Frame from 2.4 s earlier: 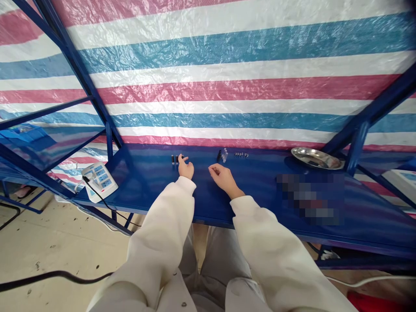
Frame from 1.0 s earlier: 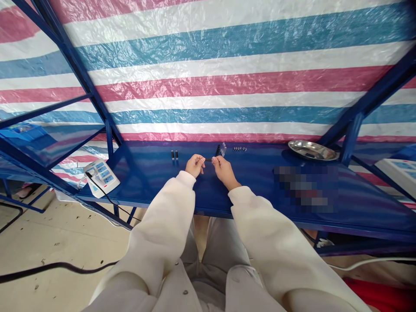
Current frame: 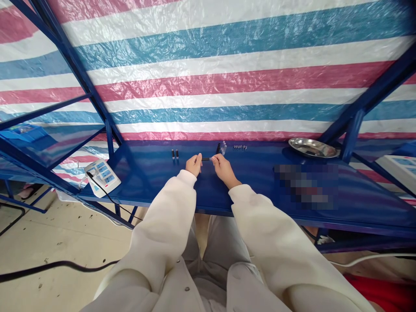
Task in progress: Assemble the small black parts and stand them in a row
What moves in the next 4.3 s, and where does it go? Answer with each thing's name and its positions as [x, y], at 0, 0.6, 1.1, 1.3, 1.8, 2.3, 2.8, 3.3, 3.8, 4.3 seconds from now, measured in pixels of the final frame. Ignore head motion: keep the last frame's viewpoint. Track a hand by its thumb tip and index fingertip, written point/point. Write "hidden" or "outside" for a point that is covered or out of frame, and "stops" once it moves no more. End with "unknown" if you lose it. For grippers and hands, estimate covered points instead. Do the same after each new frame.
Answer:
small black pen-like part: [204, 159] [206, 155] [197, 157] [194, 158] [194, 157] [199, 159] [215, 153] [217, 154] [218, 155] hidden
small clear cap: hidden [213, 155] [210, 157] [207, 159] [219, 160] [224, 154] [224, 154] [224, 154] [224, 155] hidden
left hand: [202, 153]/[201, 165] [205, 153]/[203, 154] [204, 153]/[202, 154] [202, 153]/[199, 155] [200, 153]/[194, 156] [206, 159]/[203, 157] [216, 157]/[216, 155] [219, 157]/[218, 156] [212, 158]/[211, 156] [184, 156]/[177, 147]
right hand: [213, 157]/[212, 161] [218, 155]/[216, 157] [211, 159]/[209, 159] [208, 163]/[208, 163] [219, 161]/[220, 161] [224, 157]/[225, 157] [223, 156]/[224, 157] [223, 157]/[224, 158] [223, 158]/[225, 157] [216, 153]/[216, 158]

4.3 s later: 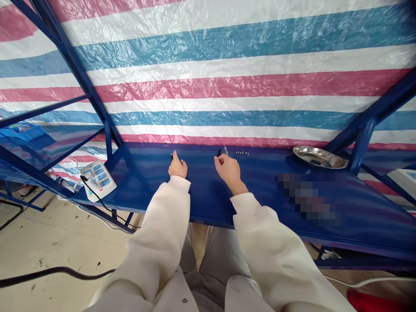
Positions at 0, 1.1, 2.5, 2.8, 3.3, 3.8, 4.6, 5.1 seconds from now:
small black pen-like part: hidden [204, 168] [197, 164] [194, 162] [199, 165] [216, 162] [218, 161] hidden
small clear cap: hidden [211, 166] [207, 166] [221, 163] [227, 163] [226, 163] [226, 163] hidden
left hand: [183, 161]/[177, 151] [211, 168]/[202, 167] [205, 164]/[203, 162] [202, 161]/[200, 163] [205, 167]/[203, 165] [218, 166]/[219, 165] [219, 167]/[216, 165] [186, 158]/[164, 152]
right hand: [216, 159]/[216, 164] [215, 160]/[215, 171] [209, 169]/[208, 168] [221, 167]/[220, 166] [226, 165]/[226, 165] [226, 165]/[226, 165] [225, 166]/[226, 166] [222, 165]/[224, 169]

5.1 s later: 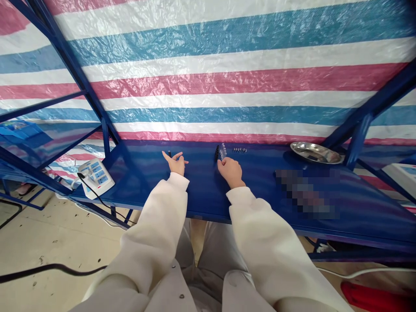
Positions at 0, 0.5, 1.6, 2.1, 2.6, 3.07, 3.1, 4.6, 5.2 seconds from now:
small black pen-like part: [169, 154] [170, 155] [200, 161] [196, 160] [193, 159] [184, 157] [184, 157] [216, 156] [197, 160]
small clear cap: hidden hidden [206, 161] [206, 159] [205, 161] [208, 162] [212, 162] [224, 162] [224, 163]
left hand: [183, 155]/[162, 150] [181, 156]/[168, 152] [202, 160]/[202, 159] [197, 155]/[197, 159] [199, 158]/[198, 158] [191, 153]/[188, 154] [193, 154]/[190, 155] [213, 167]/[219, 156] [202, 160]/[201, 160]
right hand: [220, 162]/[221, 166] [208, 165]/[216, 172] [209, 160]/[210, 166] [209, 161]/[209, 161] [206, 163]/[204, 161] [212, 168]/[210, 166] [213, 168]/[211, 166] [223, 166]/[225, 166] [223, 166]/[224, 166]

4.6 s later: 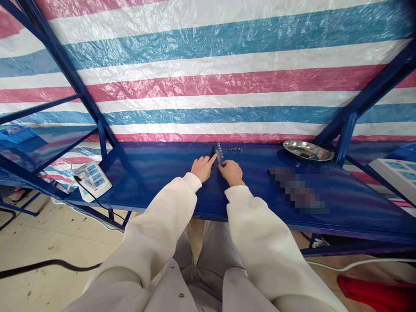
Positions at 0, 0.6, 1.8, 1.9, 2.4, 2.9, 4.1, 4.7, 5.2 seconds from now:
small black pen-like part: [212, 156] [194, 160] [194, 163] [194, 163] [194, 163] [195, 164] [195, 162] [181, 157] [171, 157]
small clear cap: [220, 162] [221, 163] [206, 164] [206, 164] [206, 164] [206, 164] hidden hidden hidden
left hand: [210, 167]/[216, 156] [199, 160]/[198, 160] [195, 162]/[195, 161] [195, 162]/[195, 161] [196, 162]/[196, 161] [197, 162]/[196, 161] [200, 165]/[198, 165] [187, 159]/[186, 161] [175, 162]/[175, 162]
right hand: [219, 166]/[221, 166] [219, 165]/[220, 166] [207, 169]/[208, 169] [208, 169]/[208, 169] [209, 168]/[209, 169] [210, 166]/[209, 167] [201, 167]/[202, 167] [201, 168]/[197, 163] [203, 167]/[200, 164]

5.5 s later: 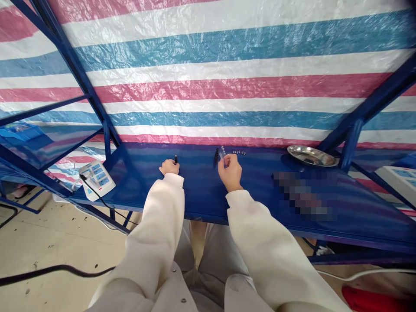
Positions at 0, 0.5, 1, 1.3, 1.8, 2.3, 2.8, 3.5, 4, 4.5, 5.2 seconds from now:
small black pen-like part: hidden hidden hidden hidden [205, 162] [200, 164] [200, 163] [201, 163] [203, 166] [207, 165] [194, 160]
small clear cap: hidden hidden hidden hidden [223, 162] [223, 163] [214, 164] [209, 166] hidden hidden hidden
left hand: [178, 164]/[177, 165] [181, 160]/[173, 153] [211, 169]/[218, 158] [212, 166]/[219, 157] [206, 163]/[206, 163] [200, 164]/[199, 164] [199, 163]/[198, 163] [200, 163]/[202, 160] [204, 167]/[205, 166] [182, 163]/[180, 161] [177, 164]/[176, 164]
right hand: [222, 161]/[222, 158] [224, 168]/[227, 165] [222, 166]/[224, 165] [222, 166]/[224, 165] [223, 165]/[224, 165] [223, 165]/[224, 165] [216, 169]/[216, 170] [213, 169]/[213, 170] [210, 169]/[209, 169] [208, 169]/[208, 170] [194, 167]/[195, 166]

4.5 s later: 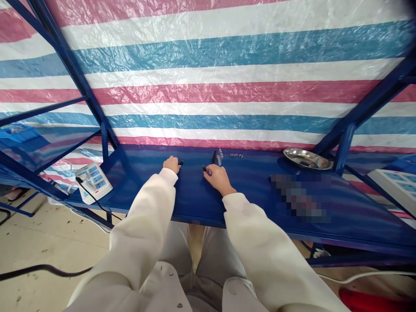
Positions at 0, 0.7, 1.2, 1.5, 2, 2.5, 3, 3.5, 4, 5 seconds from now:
small black pen-like part: [205, 168] [192, 163] [178, 161] stops
small black pen-like part: [180, 163] [173, 161] stops
left hand: [179, 166]/[178, 163] [175, 167]/[174, 166] [174, 167]/[173, 167] [174, 167]/[173, 167] [174, 166]/[172, 166] [168, 161]/[164, 155] [209, 173]/[212, 157] [212, 165]/[215, 159] [202, 164]/[202, 164] [198, 164]/[198, 164]
right hand: [206, 172]/[206, 173] [192, 169]/[192, 169] [179, 167]/[179, 167] [178, 167]/[178, 167] [178, 167]/[178, 167] [181, 168]/[181, 165] [220, 168]/[222, 167] [218, 166]/[221, 165] [219, 165]/[220, 165] [217, 166]/[217, 167]

